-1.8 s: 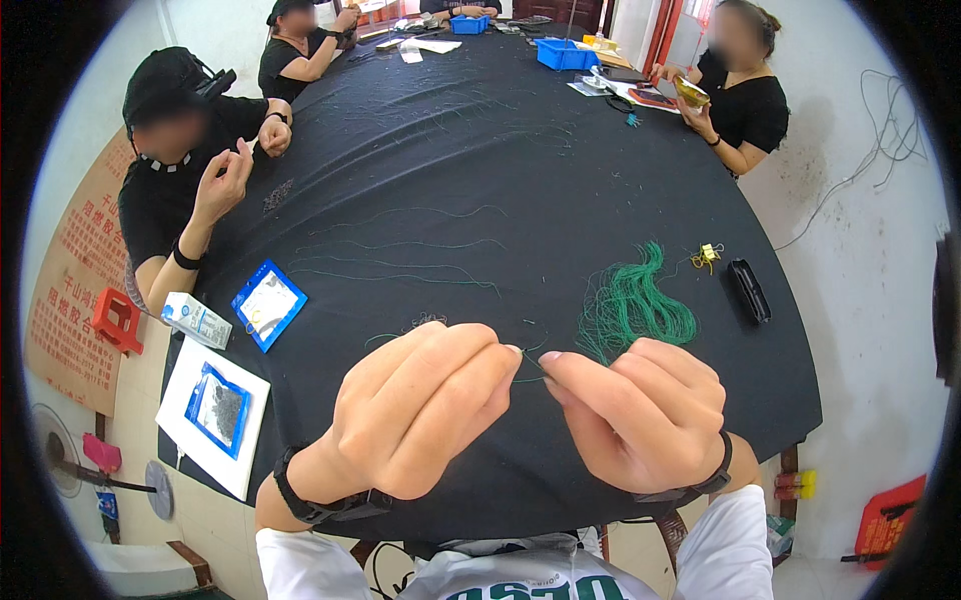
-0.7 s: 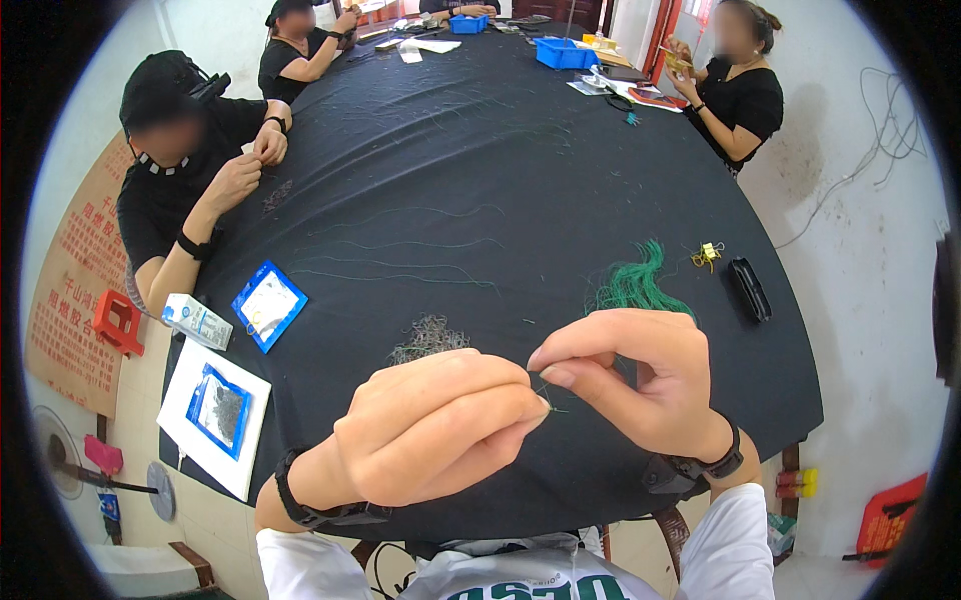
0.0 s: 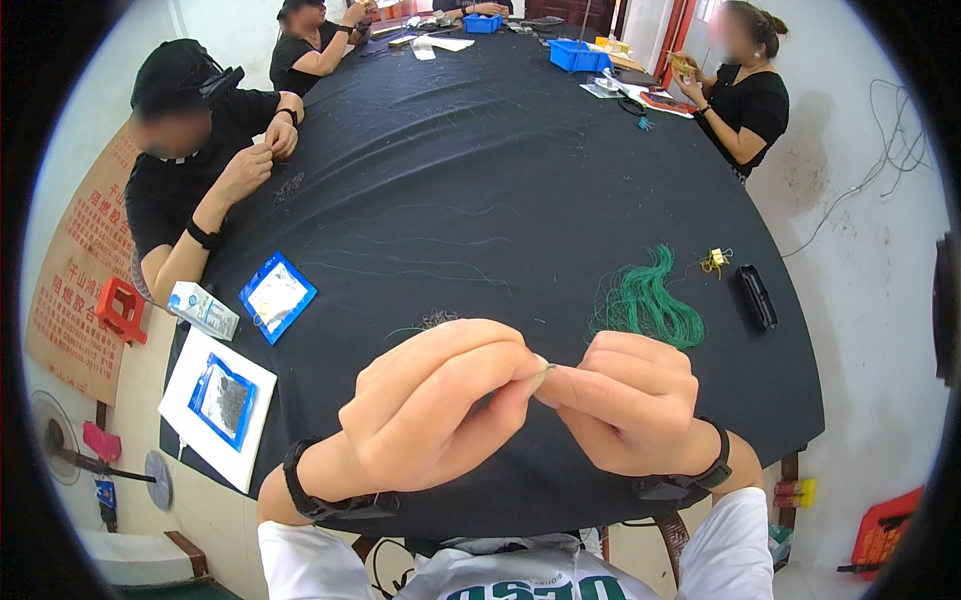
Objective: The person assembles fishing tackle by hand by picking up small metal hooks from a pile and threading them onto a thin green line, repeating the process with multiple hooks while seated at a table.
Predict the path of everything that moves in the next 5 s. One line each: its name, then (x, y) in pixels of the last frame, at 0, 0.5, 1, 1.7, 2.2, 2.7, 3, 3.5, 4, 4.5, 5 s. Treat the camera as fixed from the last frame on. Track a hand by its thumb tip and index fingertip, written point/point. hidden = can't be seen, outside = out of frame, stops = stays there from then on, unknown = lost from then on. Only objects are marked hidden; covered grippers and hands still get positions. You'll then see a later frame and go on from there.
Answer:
thin green line: (550, 367) (564, 347) (552, 348) (556, 383) (562, 356) (560, 365) (563, 371) (564, 368) (563, 393) (568, 373) (544, 366)
small metal hook: (551, 366) hidden hidden (558, 381) hidden hidden hidden hidden (565, 395) hidden hidden
left hand: (518, 374)/(523, 358) (514, 354)/(523, 332) (538, 397)/(552, 381) (523, 380)/(538, 376) (522, 359)/(532, 347) (540, 407)/(548, 394) (538, 398)/(550, 389) (535, 395)/(552, 381) (523, 394)/(539, 387) (517, 387)/(524, 361) (524, 434)/(545, 398)
right hand: (550, 395)/(540, 373) (573, 402)/(559, 366) (590, 353)/(588, 334) (565, 403)/(557, 393) (558, 399)/(549, 380) (603, 375)/(592, 346) (591, 362)/(588, 341) (596, 358)/(591, 342) (569, 391)/(562, 379) (563, 405)/(558, 390) (603, 368)/(592, 355)

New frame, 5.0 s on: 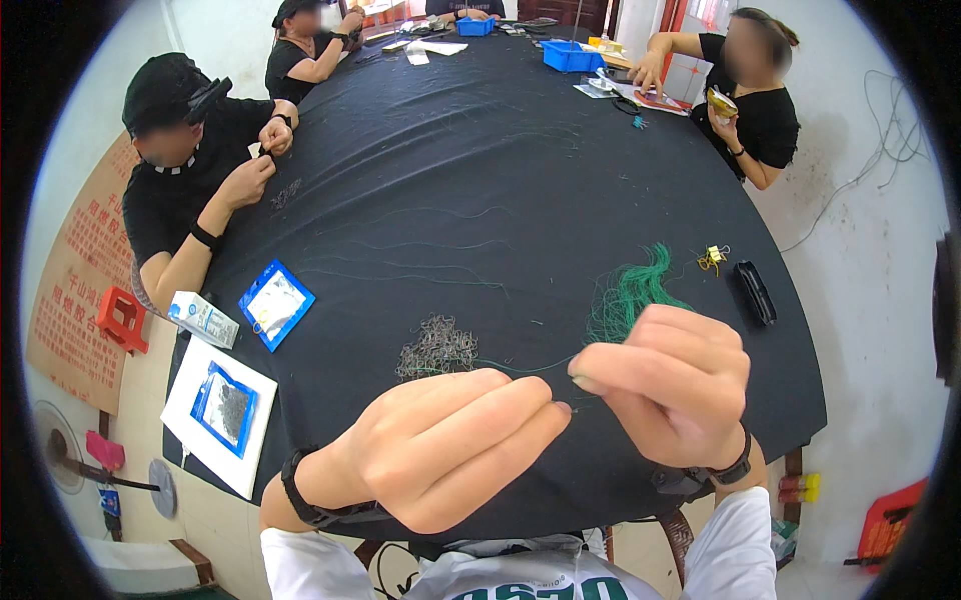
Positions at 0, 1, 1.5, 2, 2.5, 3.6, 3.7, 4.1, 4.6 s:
thin green line: (541, 369) (559, 378) (568, 382) (565, 389) (575, 366) (564, 364) (562, 366) (556, 350) (581, 370)
small metal hook: hidden (562, 379) (566, 379) (568, 390) (560, 368) (564, 364) (562, 366) (550, 346) hidden
left hand: (522, 437)/(542, 401) (519, 385)/(530, 367) (527, 371)/(539, 367) (532, 390)/(543, 378) (520, 376)/(530, 358) (519, 370)/(533, 357) (520, 369)/(529, 356) (512, 354)/(524, 341) (527, 375)/(540, 367)
right hand: (600, 370)/(588, 357) (559, 402)/(551, 398) (598, 388)/(591, 375) (567, 392)/(551, 386) (577, 410)/(577, 390) (575, 368)/(559, 352) (575, 369)/(558, 356) (550, 388)/(543, 374) (611, 362)/(603, 334)

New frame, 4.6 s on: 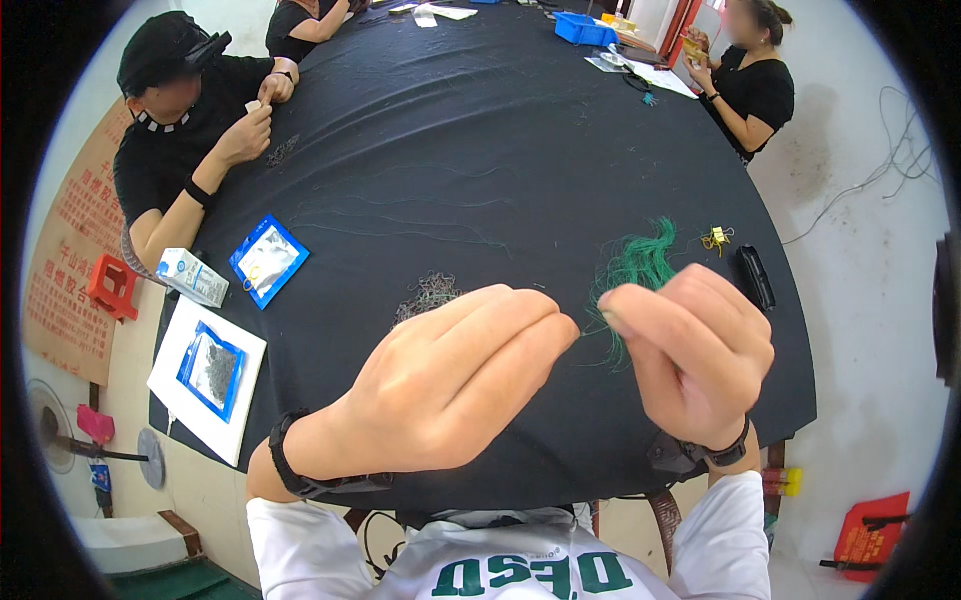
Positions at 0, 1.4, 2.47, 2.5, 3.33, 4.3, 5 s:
thin green line: (595, 330) (571, 330) (563, 322) (563, 321) (575, 307) (543, 308) (544, 294)
small metal hook: hidden hidden (563, 322) (563, 321) (568, 305) (544, 302) (544, 294)
left hand: (537, 333)/(554, 324) (550, 361)/(567, 349) (534, 319)/(538, 312) (534, 318)/(538, 311) (528, 321)/(546, 280) (520, 304)/(524, 294) (521, 297)/(520, 289)
right hand: (623, 325)/(621, 293) (586, 328)/(584, 315) (584, 318)/(572, 310) (581, 321)/(570, 316) (600, 300)/(572, 308) (560, 312)/(549, 306) (563, 304)/(557, 292)

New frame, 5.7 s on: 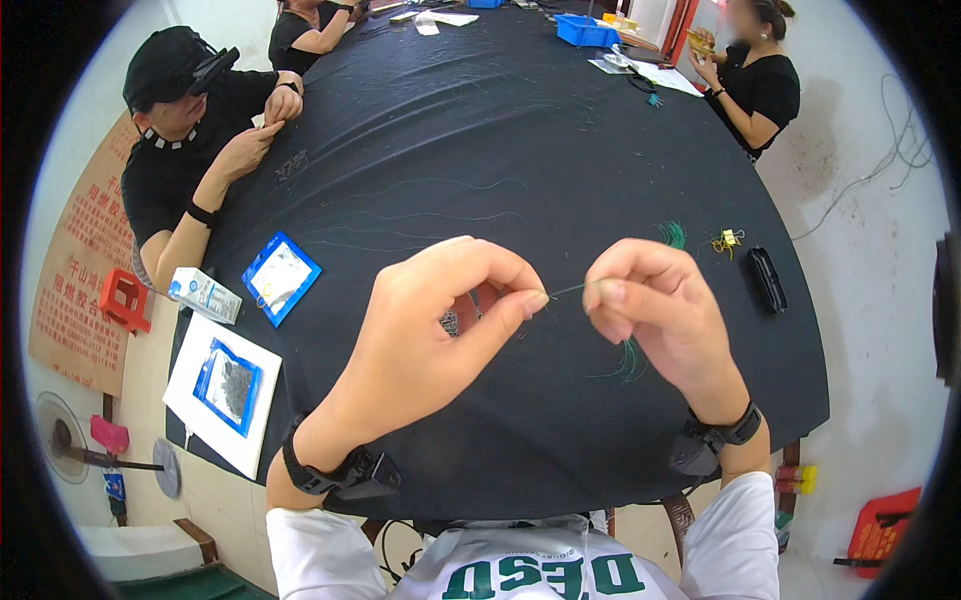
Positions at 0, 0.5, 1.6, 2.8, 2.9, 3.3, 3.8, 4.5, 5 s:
thin green line: (569, 289) (576, 276) (665, 217) (578, 341) (579, 342) (575, 341) (575, 349) (579, 350) (582, 341)
small metal hook: (553, 297) (545, 289) (521, 267) (577, 339) (577, 341) (573, 339) (574, 349) (575, 350) (577, 339)
left hand: (524, 303)/(525, 296) (524, 288)/(525, 280) (502, 271)/(503, 265) (545, 343)/(558, 328) (546, 342)/(559, 327) (543, 342)/(556, 326) (544, 340)/(554, 332) stops
right hand: (608, 286)/(588, 297) (671, 225)/(643, 251) (863, 183)/(855, 159) (596, 333)/(586, 338) (598, 339)/(588, 340) (598, 339)/(588, 343) (585, 352)/(577, 352) (609, 344)/(606, 347) (674, 346)/(656, 386)

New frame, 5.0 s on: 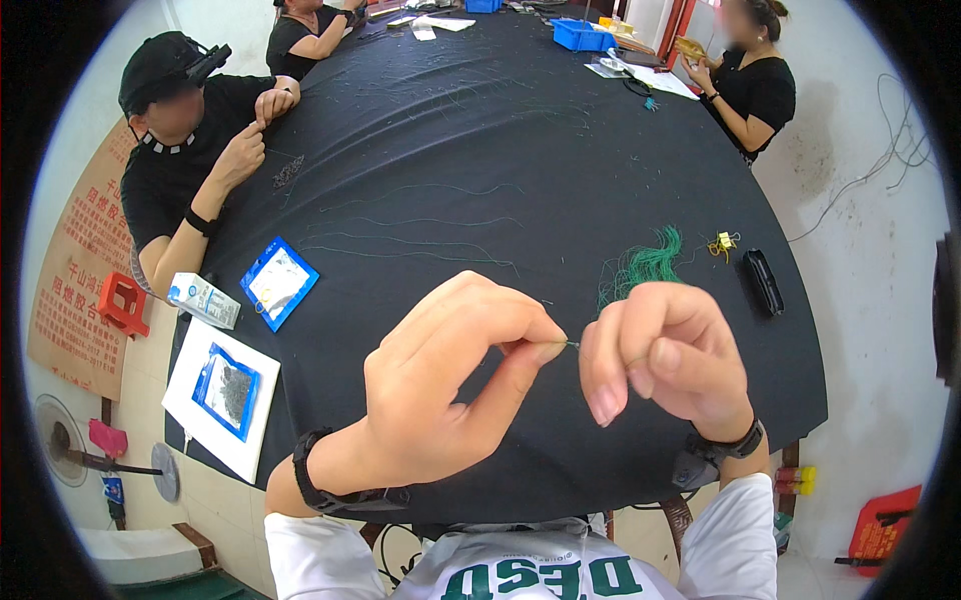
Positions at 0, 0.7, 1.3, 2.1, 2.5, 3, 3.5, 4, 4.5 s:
thin green line: (577, 345) (588, 348) (590, 357) (582, 355) (583, 358) (599, 369) (598, 345) (584, 358) (582, 400)
small metal hook: (572, 343) (577, 353) (577, 358) (570, 352) (574, 357) (582, 369) (573, 357) (581, 357) (573, 369)
left hand: (534, 343)/(543, 335) (541, 351)/(544, 339) (531, 346)/(545, 346) (538, 352)/(542, 334) (536, 343)/(546, 342) (540, 357)/(556, 358) (539, 346)/(550, 344) (545, 353)/(560, 350) (541, 365)/(558, 353)
right hand: (667, 349)/(650, 389) (606, 381)/(625, 376) (624, 385)/(643, 390) (639, 354)/(639, 386) (643, 346)/(641, 384) (639, 393)/(651, 391) (695, 283)/(696, 335) (637, 332)/(639, 293) (590, 371)/(589, 363)

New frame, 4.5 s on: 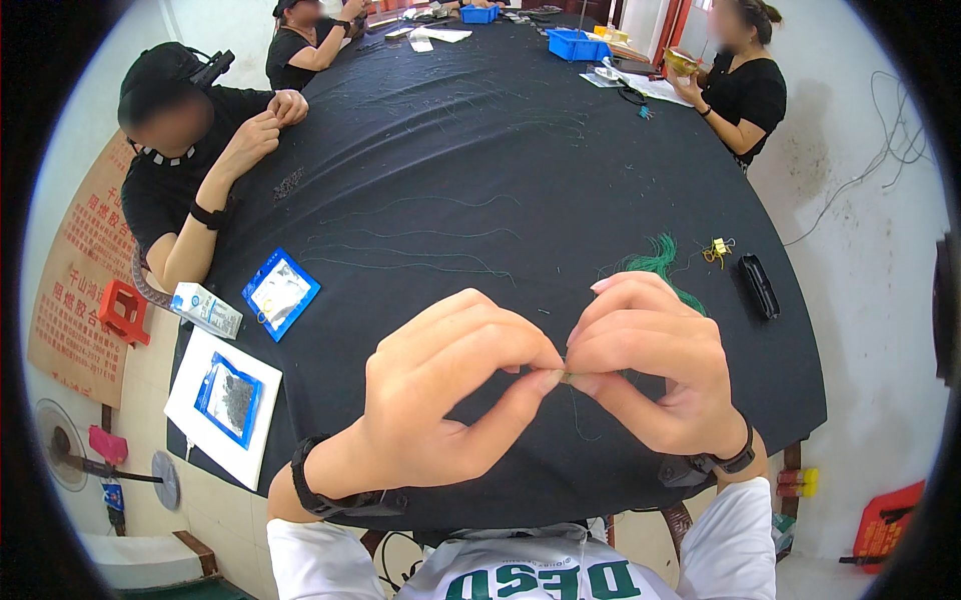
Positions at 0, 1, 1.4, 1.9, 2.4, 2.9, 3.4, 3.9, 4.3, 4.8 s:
thin green line: (575, 405) (572, 400) (574, 417) (573, 416) (571, 386) (545, 324) (547, 331) (439, 204) (428, 189) (449, 194)
small metal hook: (566, 375) (567, 365) (569, 385) (567, 384) (559, 357) hidden hidden hidden hidden hidden
left hand: (534, 372)/(550, 360) (535, 364)/(540, 351) (541, 390)/(540, 384) (540, 382)/(537, 381) (527, 354)/(535, 343) (513, 332)/(515, 322) (513, 330)/(520, 320) (337, 195)/(336, 198) (323, 208)/(321, 209) (325, 211)/(316, 211)
right hand: (584, 377)/(581, 369) (584, 364)/(578, 368) (580, 386)/(571, 387) (576, 390)/(567, 391) (580, 354)/(569, 357) (569, 345)/(558, 343) (574, 354)/(566, 346) (551, 227)/(546, 242) (540, 175)/(540, 184) (577, 166)/(576, 163)

